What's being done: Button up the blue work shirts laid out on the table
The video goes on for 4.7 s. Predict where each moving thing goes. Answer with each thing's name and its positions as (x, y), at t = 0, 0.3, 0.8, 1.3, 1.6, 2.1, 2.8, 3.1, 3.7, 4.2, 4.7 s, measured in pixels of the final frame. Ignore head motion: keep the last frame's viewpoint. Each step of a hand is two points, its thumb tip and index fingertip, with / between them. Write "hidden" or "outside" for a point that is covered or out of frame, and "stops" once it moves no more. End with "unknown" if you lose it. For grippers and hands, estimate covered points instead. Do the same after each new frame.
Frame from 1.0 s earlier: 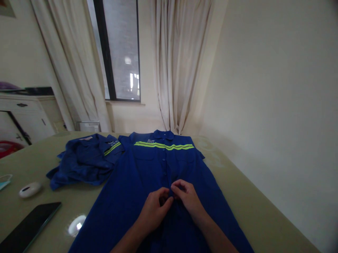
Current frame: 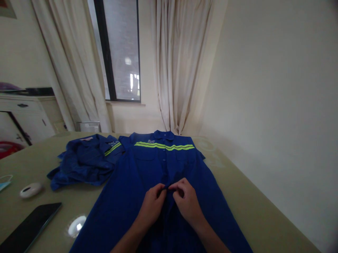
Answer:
left hand: (167, 188)/(170, 191) (165, 187)/(167, 183) (158, 188)/(164, 184) (162, 195)/(166, 198) (164, 195)/(168, 197) (163, 197)/(169, 199) (163, 197)/(168, 199) (163, 197)/(172, 195) (165, 195)/(167, 196) (163, 195)/(165, 194) (163, 194)/(162, 193)
right hand: (176, 192)/(169, 190) (175, 193)/(169, 193) (173, 197)/(169, 197) (172, 191)/(171, 194) (172, 194)/(169, 194) (171, 195)/(172, 196) (172, 197)/(169, 196) (171, 194)/(169, 197) (170, 196)/(167, 197) stops

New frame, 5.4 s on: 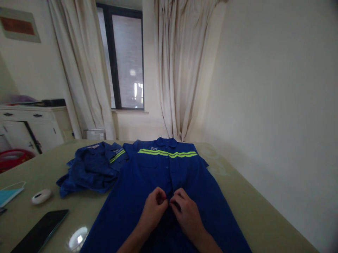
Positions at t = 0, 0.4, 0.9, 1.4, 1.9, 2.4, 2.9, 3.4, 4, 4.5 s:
blue work shirt with yellow reflective stripes: (168, 186) (168, 187) (168, 186) (168, 185) (168, 186) (169, 188) (169, 194) (169, 198) (170, 194) (171, 193)
left hand: (167, 200)/(165, 199) (168, 200)/(166, 198) (166, 203)/(168, 203) (169, 200)/(173, 199) (167, 203)/(172, 201) (168, 200)/(170, 200) (167, 223)/(164, 225) (165, 242)/(165, 246) (169, 193)/(171, 194) (167, 193)/(171, 194)
right hand: (173, 203)/(169, 205) (172, 203)/(169, 205) (175, 206)/(170, 208) (174, 202)/(173, 201) (172, 199)/(172, 200) (178, 201)/(169, 196) (174, 196)/(174, 198) (175, 193)/(177, 191) (179, 188)/(177, 189) (174, 191)/(172, 194)

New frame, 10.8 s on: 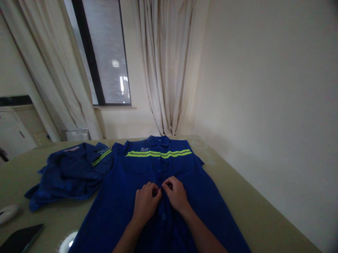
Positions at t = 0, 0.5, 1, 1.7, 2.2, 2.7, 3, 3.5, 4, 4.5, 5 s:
blue work shirt with yellow reflective stripes: (161, 189) (161, 189) (161, 194) (163, 204) (163, 201) (162, 198) (165, 207) (165, 207) (166, 200) stops
left hand: (159, 189)/(158, 194) (160, 187)/(161, 187) (148, 240)/(155, 218) outside/(129, 243) outside/(129, 242) outside outside (160, 190)/(162, 188) (160, 188)/(161, 189) stops
right hand: (165, 184)/(163, 186) (165, 182)/(163, 184) outside/(193, 251) outside outside outside outside (165, 190)/(166, 183) (174, 187)/(169, 187) (169, 186)/(169, 188) (168, 187)/(165, 187)

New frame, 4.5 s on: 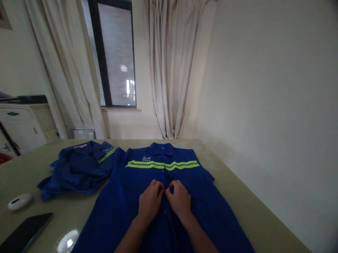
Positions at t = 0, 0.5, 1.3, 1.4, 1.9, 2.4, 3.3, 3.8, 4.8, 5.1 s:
blue work shirt with yellow reflective stripes: (165, 200) (166, 200) (165, 200) (165, 200) (165, 199) (165, 200) (166, 200) (166, 200) (168, 222) (167, 218)
left hand: (161, 189)/(163, 190) (161, 187)/(164, 189) (161, 186)/(164, 188) (161, 186)/(164, 188) (161, 186)/(164, 187) (162, 185)/(165, 185) (162, 187)/(165, 189) (163, 186)/(166, 187) (159, 214)/(165, 213) (165, 187)/(165, 188)

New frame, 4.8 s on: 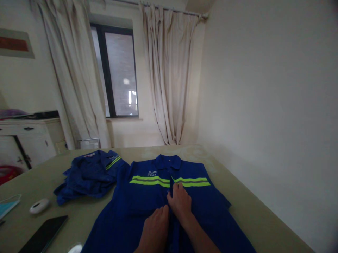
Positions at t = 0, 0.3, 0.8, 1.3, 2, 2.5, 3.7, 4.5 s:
blue work shirt with yellow reflective stripes: (172, 224) (171, 220) (171, 220) (171, 223) (171, 222) (172, 221) (171, 242) (172, 234)
left hand: (162, 216)/(169, 215) (167, 191)/(167, 191) (166, 189)/(169, 191) (166, 192)/(169, 191) (167, 189)/(170, 190) (167, 186)/(169, 187) (159, 205)/(162, 201) (165, 182)/(166, 183)
right hand: (171, 192)/(172, 188) (177, 189)/(174, 188) (172, 194)/(172, 192) (173, 190)/(170, 188) (172, 187)/(168, 190) (172, 187)/(171, 188) (167, 188)/(167, 186) (171, 182)/(168, 182)

